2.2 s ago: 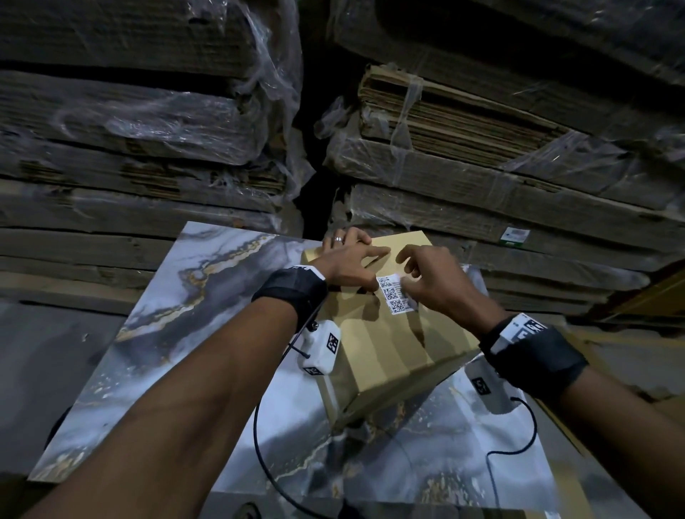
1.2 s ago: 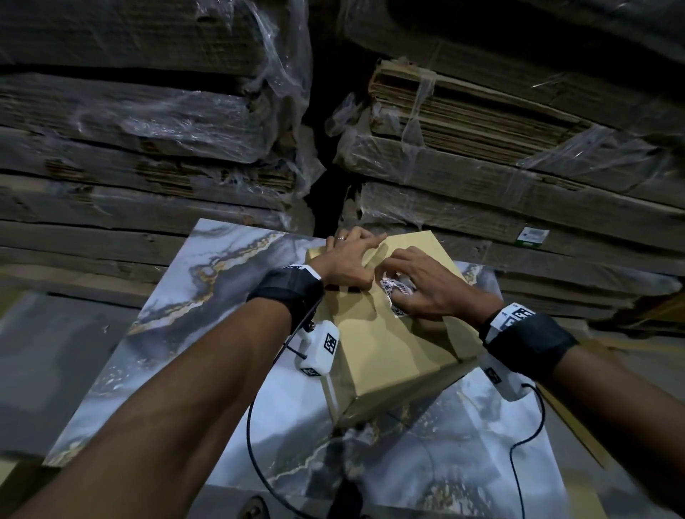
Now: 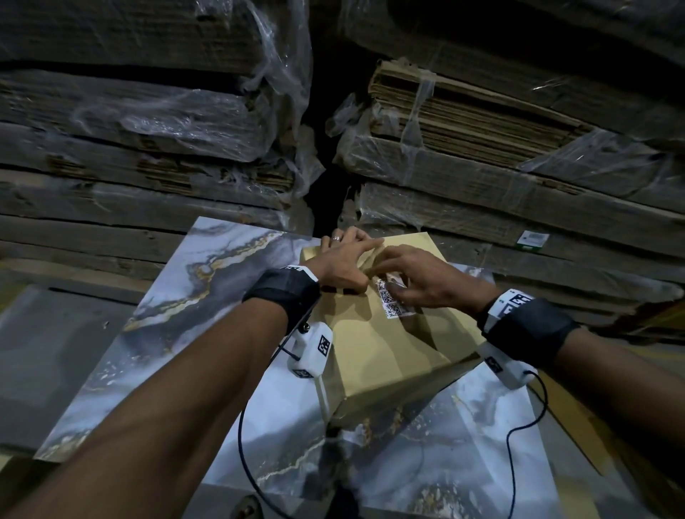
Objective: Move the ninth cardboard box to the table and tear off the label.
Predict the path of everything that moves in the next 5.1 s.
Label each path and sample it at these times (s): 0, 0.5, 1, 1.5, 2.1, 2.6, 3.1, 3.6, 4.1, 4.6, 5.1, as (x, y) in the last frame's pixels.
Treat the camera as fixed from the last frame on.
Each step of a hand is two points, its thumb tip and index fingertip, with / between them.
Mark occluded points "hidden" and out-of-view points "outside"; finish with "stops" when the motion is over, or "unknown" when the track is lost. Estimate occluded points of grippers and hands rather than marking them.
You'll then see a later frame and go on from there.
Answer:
left hand: (360, 283)/(381, 240) (362, 282)/(381, 242) (361, 287)/(382, 243) (359, 285)/(382, 243) (359, 287)/(383, 245) (359, 286)/(383, 247) (359, 287)/(384, 246) (359, 287)/(384, 248) (359, 290)/(385, 249) (373, 284)/(387, 250) (376, 282)/(386, 251)
right hand: (390, 287)/(368, 275) (387, 284)/(384, 285) (390, 281)/(390, 284) (400, 288)/(398, 286) (398, 290)/(378, 258) (401, 289)/(394, 275) (408, 292)/(398, 281) (392, 291)/(380, 281) (402, 293)/(393, 287) (413, 307)/(401, 296) (418, 310)/(400, 283)

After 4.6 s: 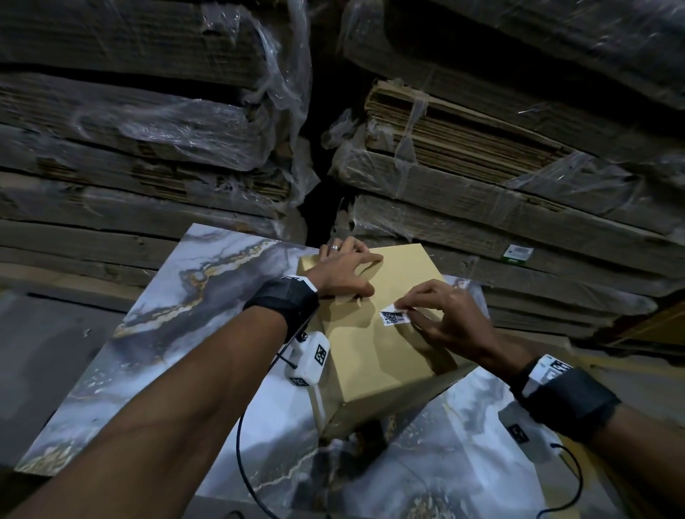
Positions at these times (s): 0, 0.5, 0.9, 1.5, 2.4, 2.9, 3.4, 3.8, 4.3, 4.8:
right hand: (408, 316)/(397, 304) (412, 319)/(395, 292) (402, 316)/(388, 303) (407, 314)/(397, 302) (402, 323)/(391, 283) (409, 311)/(398, 293) (394, 320)/(402, 304) (401, 320)/(402, 306) (403, 326)/(405, 313) (423, 301)/(403, 275)

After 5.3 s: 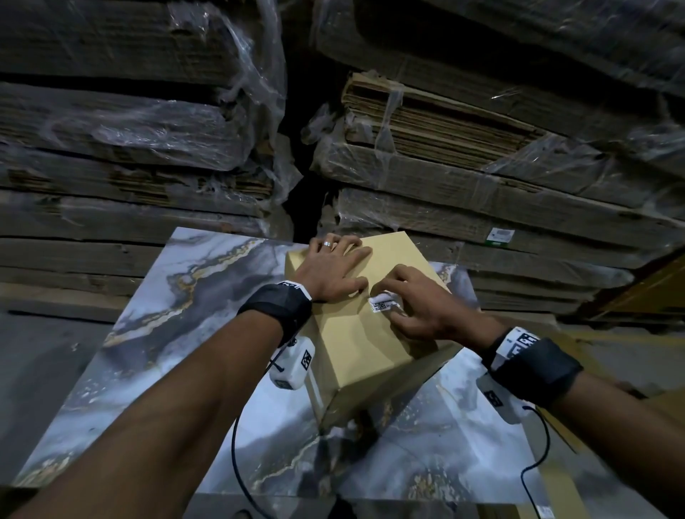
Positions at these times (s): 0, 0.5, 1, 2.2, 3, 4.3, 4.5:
white QR code label: (384, 303) (386, 299) (391, 296) (397, 290) (411, 263) (429, 267) (428, 268)
left hand: (365, 280)/(367, 249) (364, 279)/(367, 250) (365, 281)/(367, 250) (364, 282)/(367, 248) (375, 290)/(369, 252) (413, 307)/(403, 304) (397, 272)/(398, 278)
right hand: (387, 312)/(374, 298) (374, 307)/(379, 299) (383, 306)/(381, 299) (397, 291)/(389, 290) (414, 272)/(409, 256) (449, 271)/(450, 250) (447, 273)/(446, 252)

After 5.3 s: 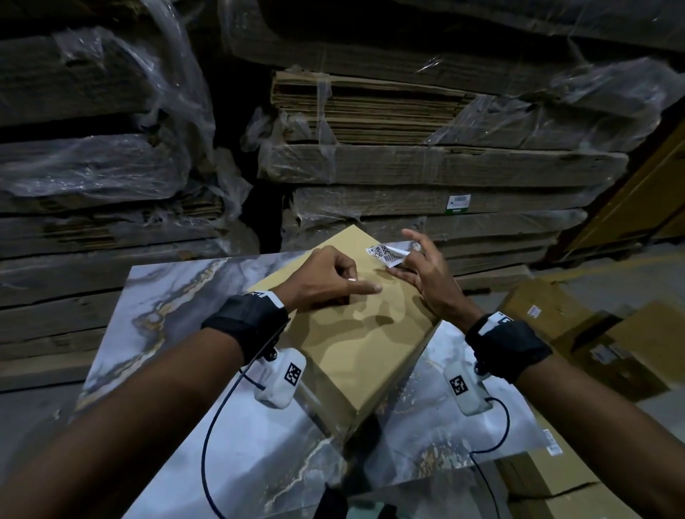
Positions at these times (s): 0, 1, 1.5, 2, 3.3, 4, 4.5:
left hand: (380, 287)/(349, 292) (364, 339)/(389, 313) (362, 323)/(368, 276) (352, 295)/(341, 254) (309, 270)/(320, 235) (355, 288)/(348, 257) (342, 296)/(353, 269)

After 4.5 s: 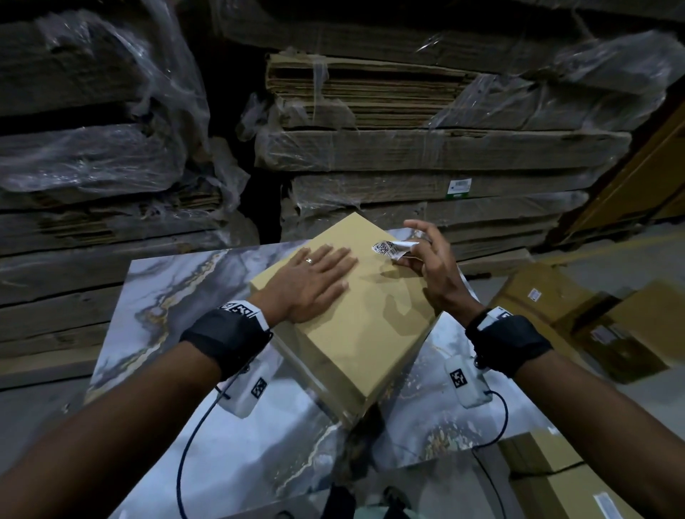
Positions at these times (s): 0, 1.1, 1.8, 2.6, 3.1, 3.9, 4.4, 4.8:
tan cardboard box: (349, 315) (349, 315) (351, 318) (352, 315) (342, 323) (120, 419) outside outside
white QR code label: (393, 249) (393, 245) (383, 231) (406, 238) (385, 252) (103, 366) hidden hidden
left hand: (346, 285)/(357, 257) (352, 312)/(359, 276) (370, 330)/(359, 281) (362, 324)/(315, 291) (335, 338)/(266, 318) outside outside outside
right hand: (413, 245)/(404, 226) (420, 241)/(408, 227) (397, 267)/(390, 237) (386, 263)/(401, 250) (372, 284)/(381, 271) (102, 416)/(98, 379) outside outside

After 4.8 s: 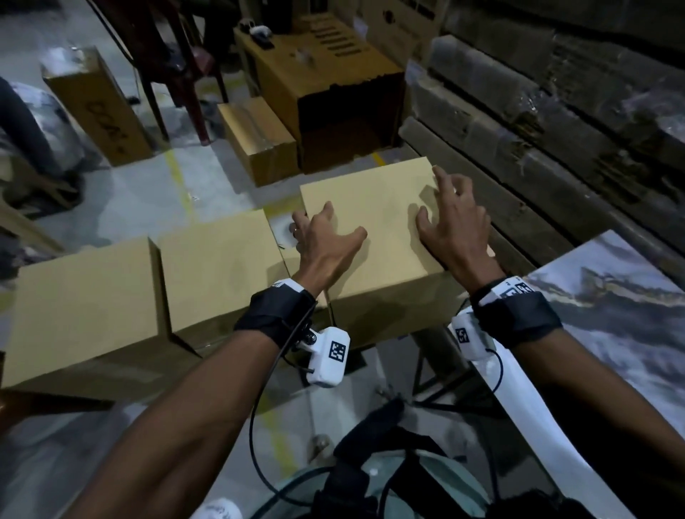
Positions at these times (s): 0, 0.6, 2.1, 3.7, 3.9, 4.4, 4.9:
tan cardboard box: (383, 248) (338, 233) (307, 259) stops
left hand: (362, 227)/(326, 205) (330, 209)/(300, 190) (400, 221)/(402, 214) (407, 262)/(399, 269) (409, 257)/(402, 266) (403, 258)/(396, 265) (403, 257)/(396, 266)
right hand: (422, 211)/(438, 171) (375, 193)/(379, 160) (419, 229)/(426, 223) unknown

